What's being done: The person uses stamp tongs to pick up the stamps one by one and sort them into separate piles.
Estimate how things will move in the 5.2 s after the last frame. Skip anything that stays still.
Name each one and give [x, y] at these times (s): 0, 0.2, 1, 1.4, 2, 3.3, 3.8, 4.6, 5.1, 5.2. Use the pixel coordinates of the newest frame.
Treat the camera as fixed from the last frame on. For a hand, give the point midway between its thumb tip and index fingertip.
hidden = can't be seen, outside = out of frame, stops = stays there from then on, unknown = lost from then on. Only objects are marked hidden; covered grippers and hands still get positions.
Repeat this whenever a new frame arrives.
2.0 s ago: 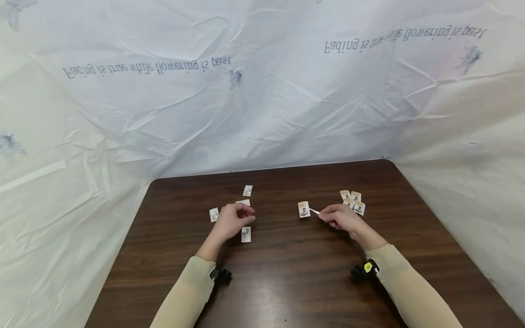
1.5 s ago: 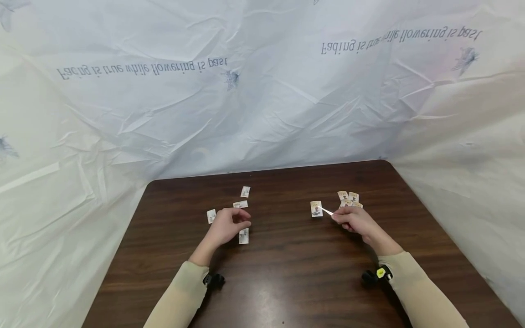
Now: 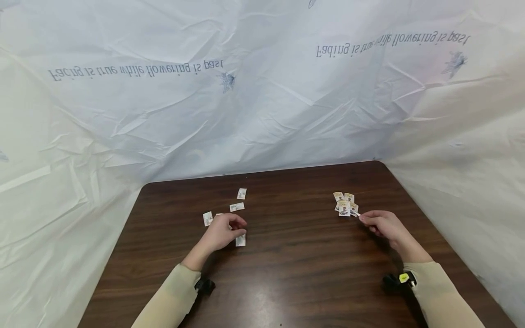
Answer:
metal stamp tongs: [358, 215] [361, 215] [363, 217] [364, 216] [367, 215] [295, 223] [272, 235] [258, 243] [255, 245] [254, 245]
right hand: [363, 221] [366, 221] [368, 223] [369, 222] [376, 221] [301, 228] [278, 241] [263, 250] [260, 253] [259, 253]

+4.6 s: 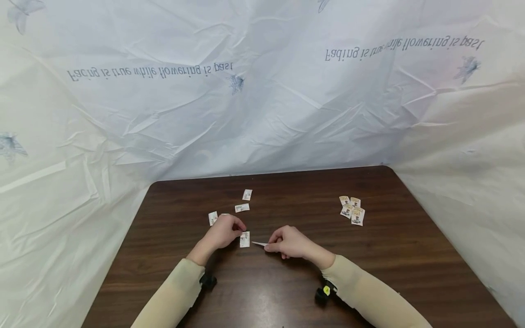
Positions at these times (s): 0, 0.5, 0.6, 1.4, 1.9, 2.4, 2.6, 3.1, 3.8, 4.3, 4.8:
right hand: [267, 251] [264, 254] [264, 254] [261, 255] [264, 255] [263, 257] [261, 257] [260, 256] stops

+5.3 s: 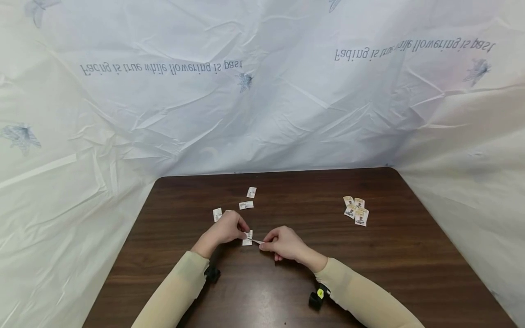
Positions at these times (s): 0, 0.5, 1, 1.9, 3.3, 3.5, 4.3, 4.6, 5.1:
metal stamp tongs: [258, 242] [258, 246] [272, 242] [292, 242] [294, 245] [294, 245] [296, 238] [304, 228] [303, 226]
white postage stamp: [248, 238] [248, 238] [255, 239] [280, 248] [279, 243] [280, 243] [280, 238] [287, 230] [292, 235]
left hand: [248, 238] [249, 238] [251, 230] [277, 249] [276, 246] [276, 246] [277, 243] [280, 236] [292, 237]
right hand: [261, 250] [263, 252] [277, 248] [300, 244] [300, 250] [300, 250] [301, 243] [311, 232] [312, 228]

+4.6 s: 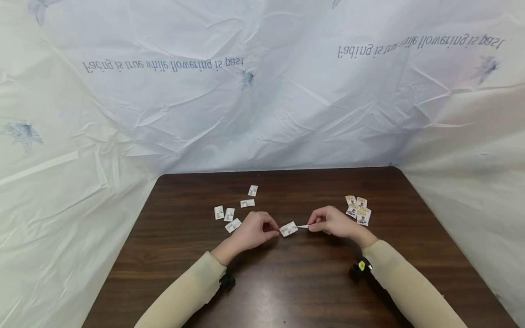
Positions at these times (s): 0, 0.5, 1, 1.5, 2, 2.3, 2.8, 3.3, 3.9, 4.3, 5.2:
metal stamp tongs: [305, 227] [304, 226] [304, 228] [304, 235] [303, 234] [305, 229] [310, 219] [310, 213] [312, 212] [314, 211] [294, 215]
white postage stamp: [288, 229] [293, 234] [291, 236] [291, 236] [290, 235] [291, 230] [296, 222] [298, 219] stops
left hand: [280, 235] [292, 236] [291, 240] [291, 240] [290, 241] [284, 240] [244, 227] [232, 225] stops
right hand: [312, 231] [313, 227] [309, 231] [311, 237] [308, 238] [311, 232] [316, 221] [317, 214] [320, 213] [321, 213] [301, 219]

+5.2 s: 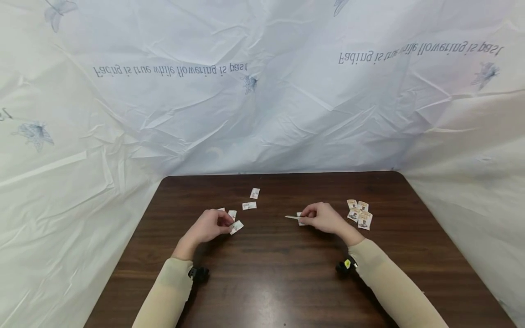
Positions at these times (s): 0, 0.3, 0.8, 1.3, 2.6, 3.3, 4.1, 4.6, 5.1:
metal stamp tongs: [295, 218] [278, 226] [262, 234] [256, 235] [250, 229] [248, 229] [245, 233] [246, 230] [267, 237]
white postage stamp: [236, 227] [236, 227] [236, 227] [236, 227] [236, 227] [235, 227] [235, 227] [236, 226] [253, 239]
left hand: [233, 229] [230, 231] [230, 232] [230, 231] [231, 231] [231, 231] [231, 231] [232, 230] [246, 232]
right hand: [302, 222] [283, 231] [268, 239] [261, 242] [253, 237] [251, 236] [247, 237] [249, 235] [273, 240]

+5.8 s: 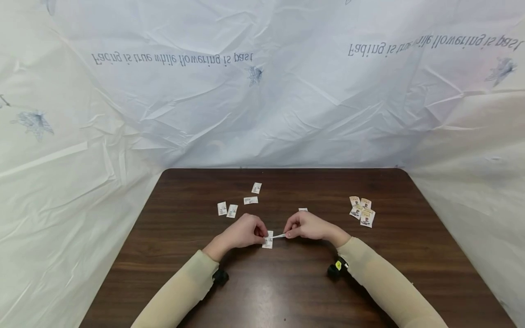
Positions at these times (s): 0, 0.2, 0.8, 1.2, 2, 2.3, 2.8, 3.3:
metal stamp tongs: [280, 236] [280, 237] [283, 238] [282, 238] [296, 231] [310, 225] [322, 220] [327, 214]
white postage stamp: [267, 240] [268, 240] [269, 240] [269, 239] [281, 230] [295, 223] [308, 217] [313, 211]
left hand: [268, 242] [266, 243] [267, 244] [267, 244] [262, 237] [255, 231] [242, 227] [230, 217]
right hand: [287, 238] [287, 239] [289, 242] [288, 242] [302, 235] [317, 229] [329, 224] [335, 218]

